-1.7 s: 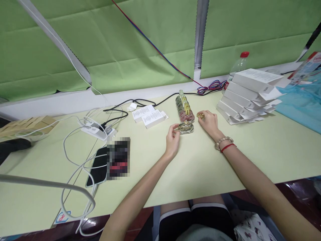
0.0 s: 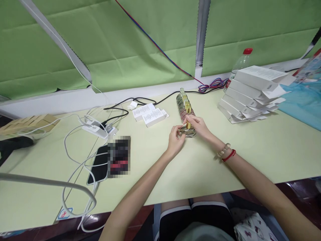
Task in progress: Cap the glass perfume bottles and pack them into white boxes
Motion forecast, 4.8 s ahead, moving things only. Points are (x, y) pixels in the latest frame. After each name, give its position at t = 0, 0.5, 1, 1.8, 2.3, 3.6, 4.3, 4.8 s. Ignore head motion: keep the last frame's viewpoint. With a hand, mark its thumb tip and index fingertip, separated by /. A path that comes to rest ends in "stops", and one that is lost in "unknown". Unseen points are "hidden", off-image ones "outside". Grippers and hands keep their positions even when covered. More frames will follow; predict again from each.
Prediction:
gold bottle cap: (189, 124) (189, 126) (189, 125) (190, 116) (191, 115) (188, 107) stops
clear glass perfume bottle: (188, 132) (188, 132) (189, 132) (190, 124) (190, 122) (187, 114) stops
left hand: (183, 136)/(184, 128) (183, 136)/(184, 128) (185, 136)/(185, 127) (184, 134)/(181, 124) (186, 136)/(185, 122) (184, 135)/(184, 126) (182, 135)/(184, 129) (177, 129)/(178, 130)
right hand: (186, 117)/(184, 125) (184, 119)/(181, 125) (186, 119)/(183, 124) (187, 121)/(190, 114) (189, 118)/(192, 112) (188, 122)/(192, 127) (184, 126)/(182, 123) (211, 105)/(204, 100)

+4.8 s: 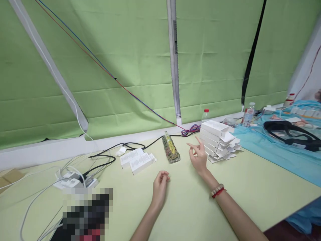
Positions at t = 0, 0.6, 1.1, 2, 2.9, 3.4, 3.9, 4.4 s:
white perfume box with flower picture: (216, 128) (216, 128) (189, 144) hidden (183, 164) (163, 188) (170, 187) (170, 187)
stack of white printed paper inserts: (138, 161) (138, 161) (138, 161) (138, 161) (141, 165) (142, 163) (159, 169) (160, 168)
white folding paper insert: hidden hidden hidden hidden hidden (145, 159) (163, 166) (164, 166)
left hand: (167, 175)/(168, 176) (168, 176)/(170, 178) (165, 175)/(166, 174) (128, 172)/(126, 164) (133, 167)/(126, 163) (146, 169)/(136, 162) (163, 177)/(155, 168) (161, 178)/(153, 168)
right hand: (192, 149)/(187, 145) (214, 143)/(212, 136) (187, 158)/(183, 151) unknown

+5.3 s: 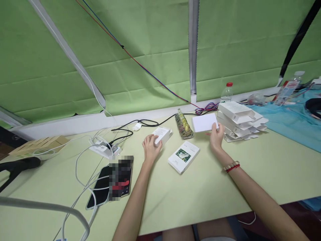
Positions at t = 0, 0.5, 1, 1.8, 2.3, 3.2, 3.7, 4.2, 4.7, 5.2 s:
stack of white printed paper inserts: (161, 136) (158, 136) (146, 136) stops
white folding paper insert: (205, 123) (204, 124) (202, 131) (185, 137) (181, 139) (182, 140) (182, 136) (181, 138) (179, 139) (177, 140)
left hand: (160, 142)/(158, 138) (160, 146)/(151, 135) (152, 142)/(142, 137) (189, 150)/(177, 135) (181, 148)/(171, 136) (180, 148)/(171, 134) (178, 148)/(170, 134) (178, 146)/(169, 134) (178, 146)/(170, 134) (178, 146)/(167, 134)
right hand: (214, 123)/(212, 123) (213, 124)/(212, 124) (212, 125)/(211, 126) (191, 137)/(189, 135) (189, 141)/(186, 143) (189, 137)/(189, 139) (192, 133)/(197, 137) (187, 138)/(186, 135) (186, 140)/(183, 139) (185, 141)/(182, 140)

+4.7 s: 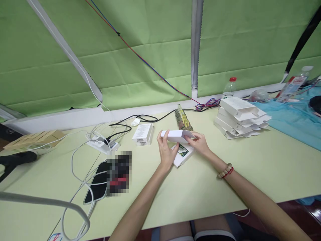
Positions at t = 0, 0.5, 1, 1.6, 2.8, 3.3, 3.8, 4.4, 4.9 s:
white perfume box with flower picture: (182, 153) (182, 153) (182, 153) (182, 153) (184, 147) (179, 142) (173, 137) (170, 136) (165, 137)
white folding paper insert: (178, 136) (176, 137) (175, 142) (175, 141) (204, 126) (205, 128) (192, 135) stops
left hand: (177, 143)/(169, 131) (177, 143)/(165, 130) (178, 144)/(166, 132) (180, 145)/(165, 133) (189, 157)/(177, 136) unknown
right hand: (185, 137)/(182, 135) (184, 138)/(181, 136) (182, 146)/(176, 142) (181, 147)/(177, 137) (202, 126)/(209, 124) (208, 125)/(204, 123) (194, 128)/(185, 130) (191, 131)/(181, 133) (192, 129)/(185, 129)

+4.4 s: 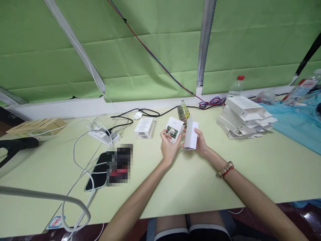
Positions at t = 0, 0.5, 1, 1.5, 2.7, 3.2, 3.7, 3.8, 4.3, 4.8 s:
white perfume box with flower picture: (174, 131) (168, 131) (178, 128) (178, 127) (184, 130) (185, 129) (178, 131) (178, 131) (176, 134) (170, 136)
white folding paper insert: (191, 133) (192, 131) (195, 128) (194, 126) (193, 127) (192, 128) (179, 132) (178, 132) (175, 129) hidden
left hand: (180, 136)/(167, 130) (171, 132)/(166, 130) (177, 138)/(177, 131) (178, 139)/(176, 130) (181, 141)/(180, 138) (181, 140)/(180, 135) (179, 140)/(174, 133) (179, 140)/(172, 132) (175, 138)/(177, 133) (161, 131)/(157, 125)
right hand: (194, 128)/(183, 129) (195, 126)/(187, 125) (201, 124)/(188, 124) (199, 125)/(196, 124) (191, 131)/(202, 116) (189, 132)/(202, 115) (181, 142)/(181, 126) (180, 143)/(180, 127) (181, 138)/(181, 131) (188, 133)/(189, 123)

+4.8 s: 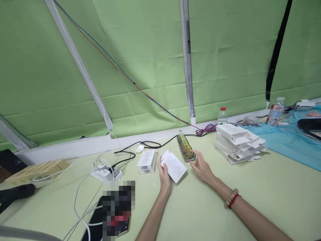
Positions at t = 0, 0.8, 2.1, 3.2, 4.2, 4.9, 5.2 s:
gold bottle cap: (190, 150) (190, 152) (194, 151) (192, 145) (206, 145) (200, 139) (198, 139)
clear glass perfume bottle: (190, 157) (190, 160) (192, 157) (191, 155) (205, 153) (200, 144) (198, 144)
bunch of pink gold-capped perfume bottles: (187, 150) (187, 150) (187, 151) (188, 149) (200, 146) (196, 141) (194, 139)
white perfume box with flower picture: (174, 167) (164, 169) (165, 170) stops
left hand: (166, 162)/(162, 156) (169, 167)/(173, 163) (169, 167)/(173, 166) (170, 167)/(173, 166) (171, 168)/(174, 165) stops
right hand: (192, 162)/(191, 151) (194, 163)/(194, 151) (188, 159)/(194, 145) (189, 147)/(190, 141) (201, 153)/(203, 145) (200, 148)/(205, 140) (194, 139)/(197, 128)

